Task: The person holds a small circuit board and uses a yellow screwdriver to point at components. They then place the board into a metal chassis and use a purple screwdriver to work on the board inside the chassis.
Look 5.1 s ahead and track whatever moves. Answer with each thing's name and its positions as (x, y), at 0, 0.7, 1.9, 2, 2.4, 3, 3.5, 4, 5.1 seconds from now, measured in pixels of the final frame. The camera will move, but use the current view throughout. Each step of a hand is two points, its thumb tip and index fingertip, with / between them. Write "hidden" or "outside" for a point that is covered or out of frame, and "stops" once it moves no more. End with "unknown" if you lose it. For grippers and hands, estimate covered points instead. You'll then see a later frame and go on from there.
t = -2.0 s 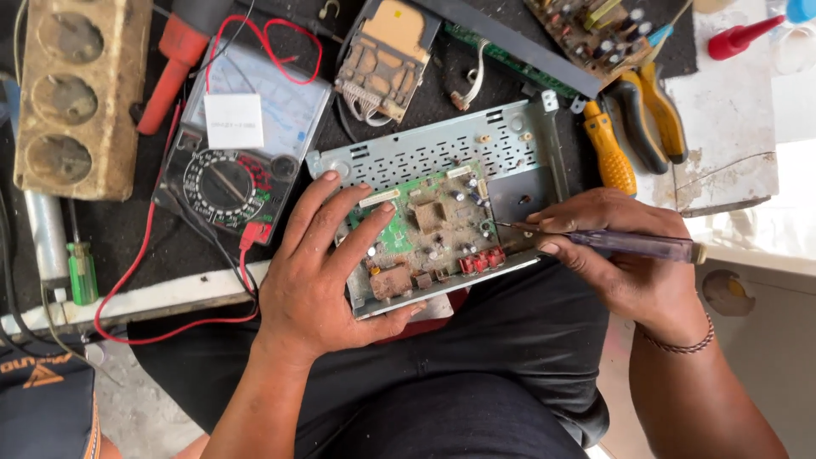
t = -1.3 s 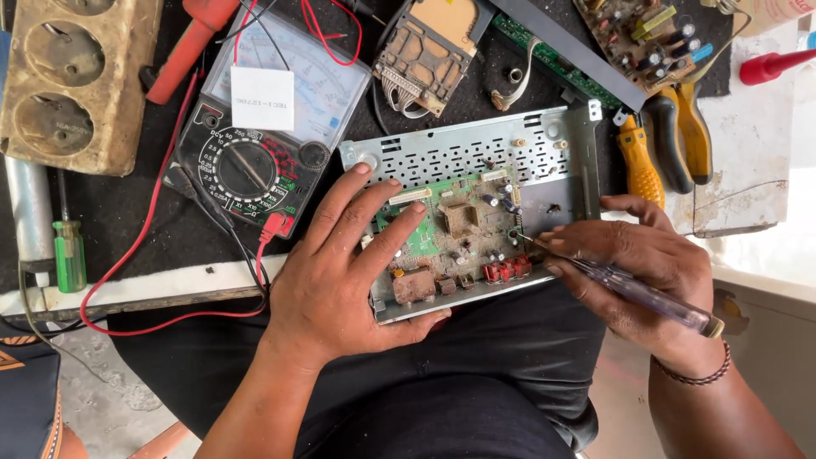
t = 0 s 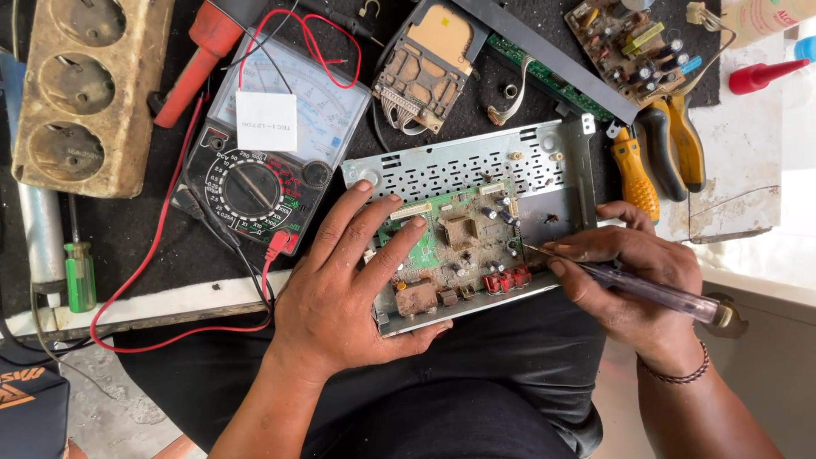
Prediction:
right hand: (550, 265)/(559, 259) (554, 257)/(559, 253) (555, 261)/(558, 255) (554, 264)/(556, 263) (554, 274)/(561, 268) (561, 266)/(568, 263) (553, 274)/(559, 270) (565, 273)/(566, 264) (560, 267)/(561, 263)

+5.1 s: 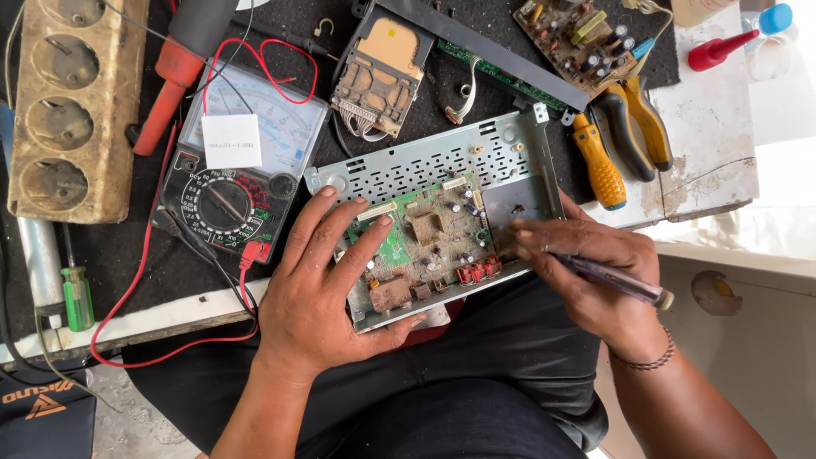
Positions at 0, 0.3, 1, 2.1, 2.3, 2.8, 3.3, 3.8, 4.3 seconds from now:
purple screwdriver: (590, 269) (593, 271) (587, 269) (715, 252) (685, 220) (700, 241) (619, 287) (565, 310) (555, 314)
left hand: (416, 310)/(388, 223) (417, 311)/(389, 223) (417, 310)/(386, 224) (416, 316)/(383, 224) (415, 317)/(383, 225) (414, 315)/(379, 227) (414, 314)/(378, 222) (423, 337)/(380, 221) (418, 328)/(383, 223)
right hand: (524, 254)/(525, 250) (526, 256)/(528, 251) (520, 250)/(524, 243) (675, 220)/(642, 226) (642, 195)/(621, 223) (682, 204)/(658, 231) (576, 281)/(567, 255) (514, 298)/(523, 289) (495, 307)/(507, 290)

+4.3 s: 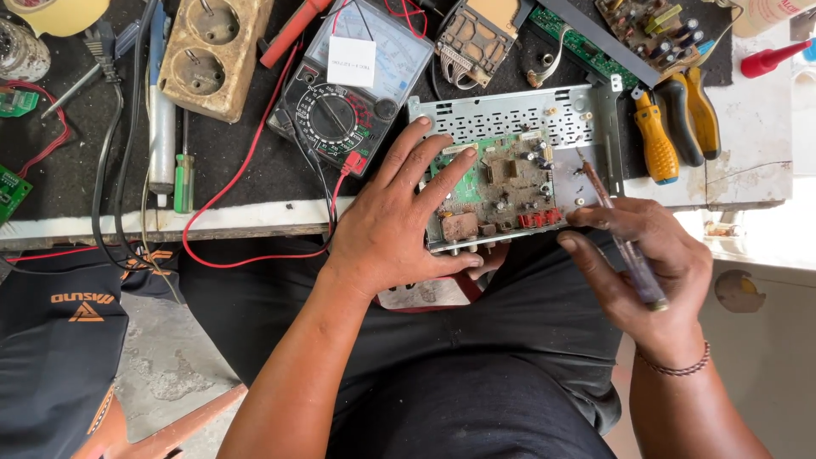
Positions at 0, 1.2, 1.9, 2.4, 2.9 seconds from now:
purple screwdriver: (625, 242) (596, 248) outside outside hidden
right hand: (565, 238)/(582, 220) (556, 237)/(563, 228) (777, 121)/(751, 135) outside outside

